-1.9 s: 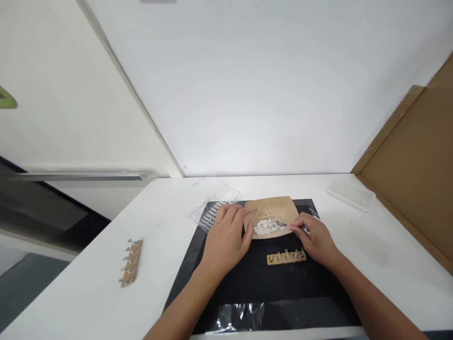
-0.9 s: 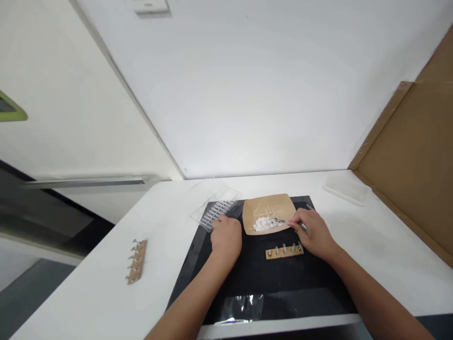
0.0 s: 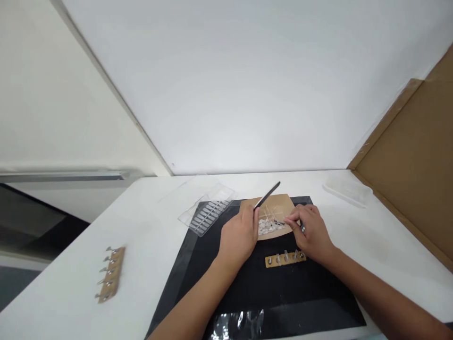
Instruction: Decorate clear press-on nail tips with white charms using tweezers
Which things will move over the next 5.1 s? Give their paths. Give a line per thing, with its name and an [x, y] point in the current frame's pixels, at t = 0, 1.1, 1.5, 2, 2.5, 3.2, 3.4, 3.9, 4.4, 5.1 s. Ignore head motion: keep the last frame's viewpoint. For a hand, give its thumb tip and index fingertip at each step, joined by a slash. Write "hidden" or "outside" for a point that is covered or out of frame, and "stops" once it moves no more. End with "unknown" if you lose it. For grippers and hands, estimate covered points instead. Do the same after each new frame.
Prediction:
black nail file: [263, 199] [268, 200] [272, 204] [269, 207] [269, 206] [268, 205] [269, 204] stops
single clear nail tip: [284, 220] [272, 204] [275, 209] [272, 210] [269, 214] [271, 206] stops
left hand: [255, 211]/[251, 212] [261, 215]/[263, 222] [265, 220]/[266, 219] [265, 220]/[262, 227] stops
right hand: [287, 217]/[291, 225] [276, 203]/[279, 210] [280, 208]/[282, 215] [277, 209]/[279, 216] [274, 209]/[277, 216] [273, 208]/[277, 214] stops

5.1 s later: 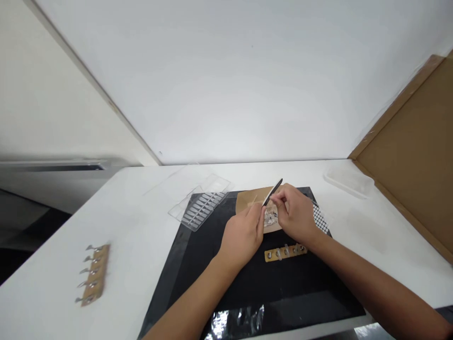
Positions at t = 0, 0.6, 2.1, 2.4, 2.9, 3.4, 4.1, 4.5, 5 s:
black nail file: [270, 195] [252, 189] [231, 206] stops
single clear nail tip: [270, 197] [272, 197] [278, 200] [276, 202] [269, 210] [270, 214] [273, 220] [278, 221] [277, 224]
left hand: [262, 212]/[260, 222] [247, 202]/[246, 207] [224, 193]/[207, 208] [227, 193]/[213, 202] [262, 212]/[269, 212] [268, 213]/[270, 213] [274, 220]/[273, 221] [278, 223]/[276, 224] [280, 227]/[273, 228]
right hand: [272, 199]/[275, 206] [276, 196]/[281, 205] [281, 200]/[284, 206] [279, 202]/[283, 208] [274, 211]/[279, 215] [275, 215]/[283, 223] [275, 219]/[280, 221] [275, 226]/[275, 219] [276, 230]/[277, 226]

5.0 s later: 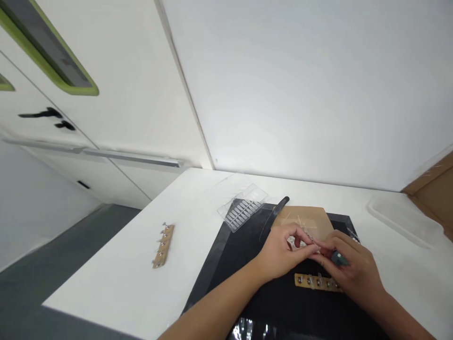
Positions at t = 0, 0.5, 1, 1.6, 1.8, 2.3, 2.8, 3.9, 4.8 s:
wooden nail stand with metal pegs: [319, 282] [319, 282] [319, 282] [319, 282] [319, 282] [319, 282] [319, 282] [319, 282] [330, 290]
single clear nail tip: [316, 245] [315, 246] [306, 268] [302, 276] [302, 276] [301, 277] [301, 277] hidden [304, 276]
left hand: [319, 248]/[310, 248] [319, 252]/[310, 252] [288, 221]/[286, 209] [288, 224]/[289, 219] [288, 224]/[290, 221] [289, 225]/[290, 221] [289, 224]/[290, 221] [289, 224]/[284, 214] [287, 220]/[282, 213]
right hand: [315, 251]/[315, 247] [317, 256]/[319, 254] [303, 275]/[312, 268] [298, 285]/[308, 276] [298, 285]/[309, 276] [299, 284]/[308, 278] [299, 286]/[307, 275] [300, 283]/[308, 287] [320, 296]/[320, 271]

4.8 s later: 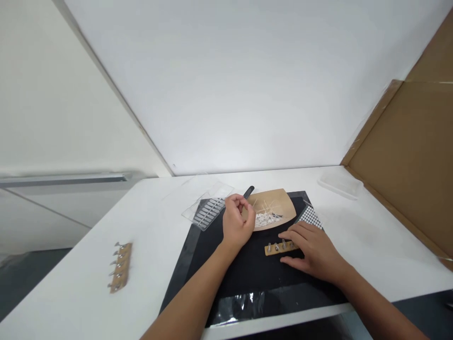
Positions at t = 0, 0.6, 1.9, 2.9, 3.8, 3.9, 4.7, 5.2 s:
left hand: [250, 206]/[244, 200] [250, 205]/[243, 199] [253, 209]/[246, 202] [252, 209]/[245, 201] [258, 212]/[262, 212] [258, 212]/[263, 212] [259, 217]/[264, 218] [259, 216]/[264, 216]

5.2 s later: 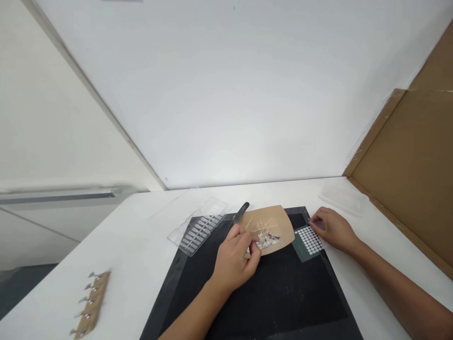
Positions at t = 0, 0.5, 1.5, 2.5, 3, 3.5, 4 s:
strip of clear nail tips: [317, 227] [335, 209] [288, 258] [274, 252] [274, 251] [275, 253] [277, 250]
left hand: [253, 242]/[259, 242] [254, 241]/[260, 242] [268, 251]/[275, 239] [274, 254]/[278, 247] stops
right hand: [310, 222]/[313, 225] [331, 198]/[327, 198] [311, 223]/[305, 230] [292, 246]/[294, 231] [295, 247]/[293, 239] [296, 242]/[290, 241] [298, 246]/[291, 244]

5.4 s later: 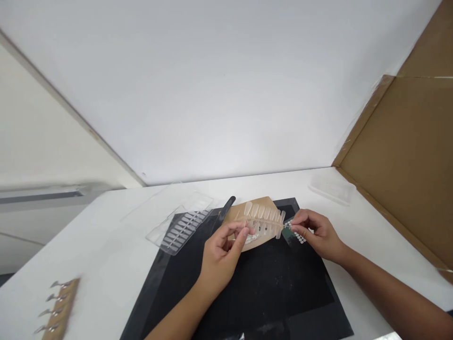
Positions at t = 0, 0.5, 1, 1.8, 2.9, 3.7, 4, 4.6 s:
strip of clear nail tips: [263, 221] [261, 230] [270, 245] [270, 278] [266, 280] [266, 250] [264, 242] [264, 242]
left hand: [247, 230]/[248, 229] [244, 229]/[245, 225] [258, 243]/[257, 245] [257, 287]/[269, 275] [271, 279]/[274, 273] [264, 254]/[263, 250] [261, 246]/[259, 243] [264, 246]/[261, 245]
right hand: [293, 226]/[292, 227] [293, 235]/[294, 233] [295, 242]/[299, 240] [296, 244]/[299, 240] [287, 240]/[293, 238] [295, 222]/[298, 223] [306, 223]/[311, 225] [299, 239]/[300, 246]

